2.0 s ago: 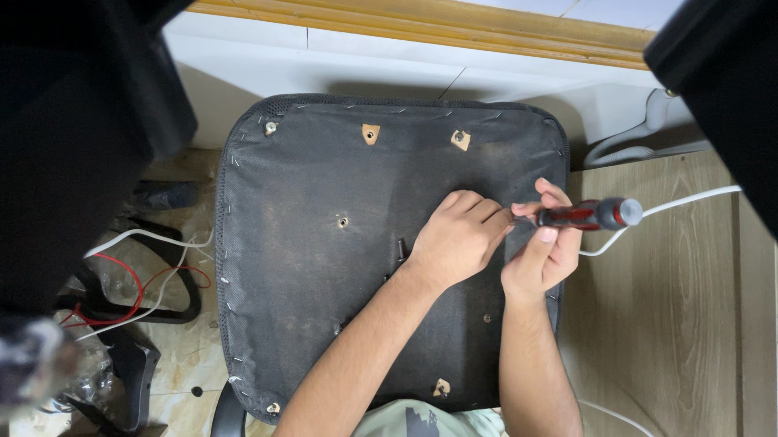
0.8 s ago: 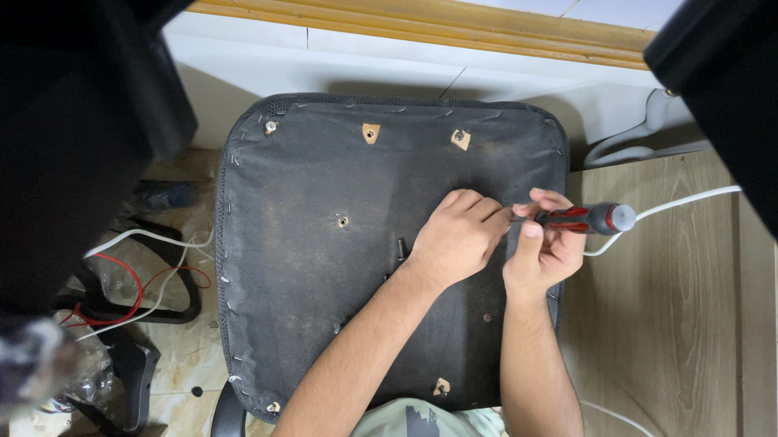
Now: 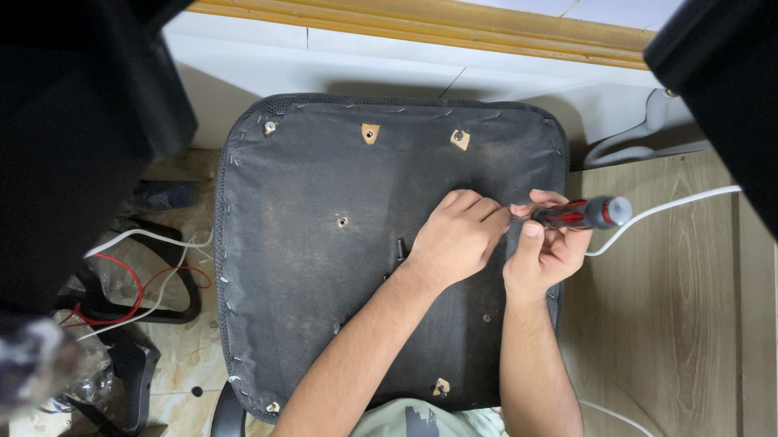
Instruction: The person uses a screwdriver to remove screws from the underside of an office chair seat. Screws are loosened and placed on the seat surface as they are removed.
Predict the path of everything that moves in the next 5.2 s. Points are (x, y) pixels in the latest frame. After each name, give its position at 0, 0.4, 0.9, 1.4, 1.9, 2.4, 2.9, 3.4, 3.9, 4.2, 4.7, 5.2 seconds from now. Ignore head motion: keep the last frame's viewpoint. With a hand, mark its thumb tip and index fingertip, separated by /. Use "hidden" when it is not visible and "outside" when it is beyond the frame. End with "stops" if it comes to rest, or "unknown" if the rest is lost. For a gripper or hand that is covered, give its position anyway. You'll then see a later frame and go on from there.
right hand: (534, 223)/(555, 199) (536, 226)/(550, 202) (534, 224)/(554, 204) (533, 226)/(545, 207) (542, 226)/(546, 200) (536, 219)/(552, 205) (541, 223)/(547, 201) (535, 220)/(550, 207) (533, 222)/(549, 206) (526, 219)/(541, 205) stops

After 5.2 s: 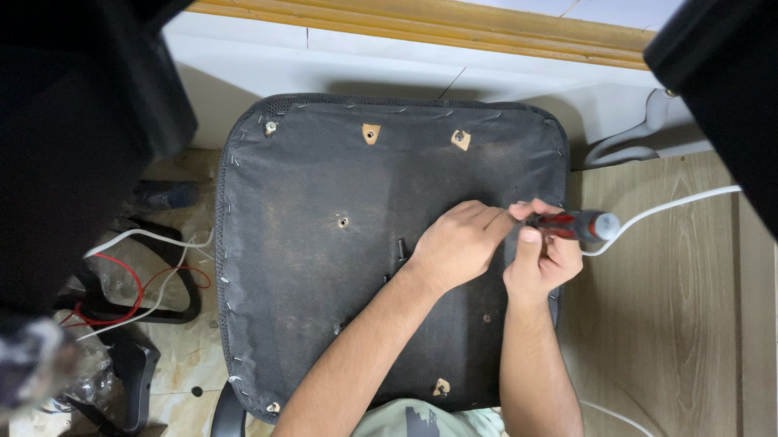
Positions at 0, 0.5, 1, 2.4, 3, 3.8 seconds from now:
red and black screwdriver: (560, 225) (572, 226) (572, 219) (577, 216) (583, 227) (575, 206)
right hand: (526, 227)/(540, 205) (520, 223)/(538, 212) (529, 229)/(544, 211) (531, 216)/(547, 201) (549, 233)/(551, 194) (543, 224)/(547, 195)

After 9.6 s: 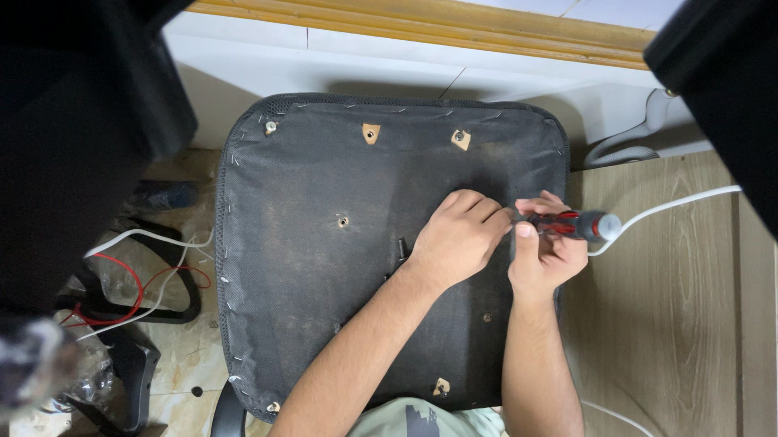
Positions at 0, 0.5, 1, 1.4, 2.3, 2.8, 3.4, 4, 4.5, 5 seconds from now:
red and black screwdriver: (562, 223) (562, 224) (563, 222) (559, 227) (574, 221) (581, 218) (564, 228) (580, 243) (573, 220) (555, 226)
right hand: (520, 223)/(540, 207) (523, 224)/(535, 204) (524, 224)/(539, 205) (517, 222)/(532, 208) (531, 221)/(539, 202) (537, 223)/(549, 198) (521, 226)/(543, 204) (534, 229)/(561, 189) (534, 229)/(572, 192) (537, 239)/(572, 199)

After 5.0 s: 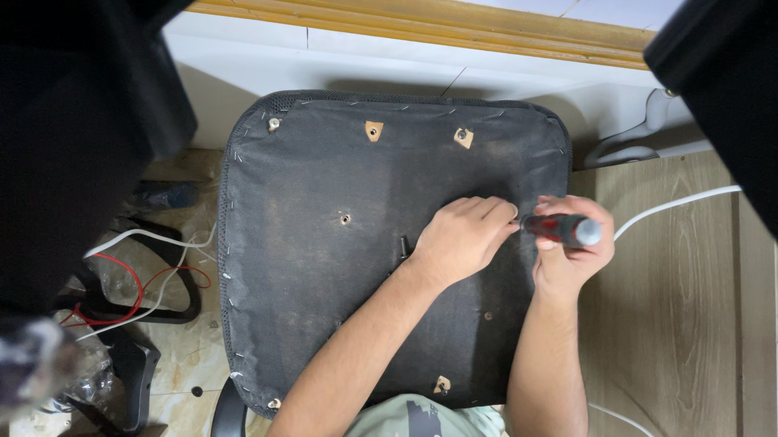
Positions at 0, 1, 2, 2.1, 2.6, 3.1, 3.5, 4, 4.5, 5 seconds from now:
red and black screwdriver: (554, 227) (569, 220) (573, 214) (575, 216) (580, 213) (579, 216) (561, 216) (572, 210) (578, 211) (580, 212)
right hand: (536, 240)/(572, 199) (539, 233)/(541, 207) (533, 224)/(551, 204) (527, 221)/(555, 205) (529, 218)/(556, 209) (533, 219)/(551, 203) (527, 223)/(544, 209) (536, 220)/(547, 201) (532, 221)/(556, 204) (538, 218)/(561, 202)

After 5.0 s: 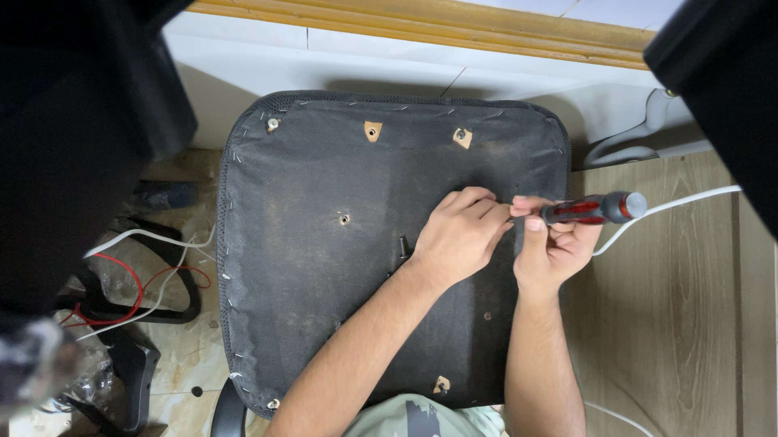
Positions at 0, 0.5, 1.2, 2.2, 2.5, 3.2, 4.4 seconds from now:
red and black screwdriver: (579, 211) (580, 209) (589, 220) (611, 214) (603, 213) (593, 219) (584, 214)
left hand: (507, 225)/(504, 217) (505, 226)/(501, 218) (503, 229)/(501, 216) (496, 223)/(512, 203) (496, 225)/(512, 204) (499, 225)/(512, 197) (495, 226)/(513, 205)
right hand: (536, 217)/(559, 201) (537, 214)/(560, 200) (545, 221)/(554, 200) (587, 218)/(586, 191) (573, 217)/(571, 197) (559, 219)/(555, 207) (549, 217)/(547, 209)

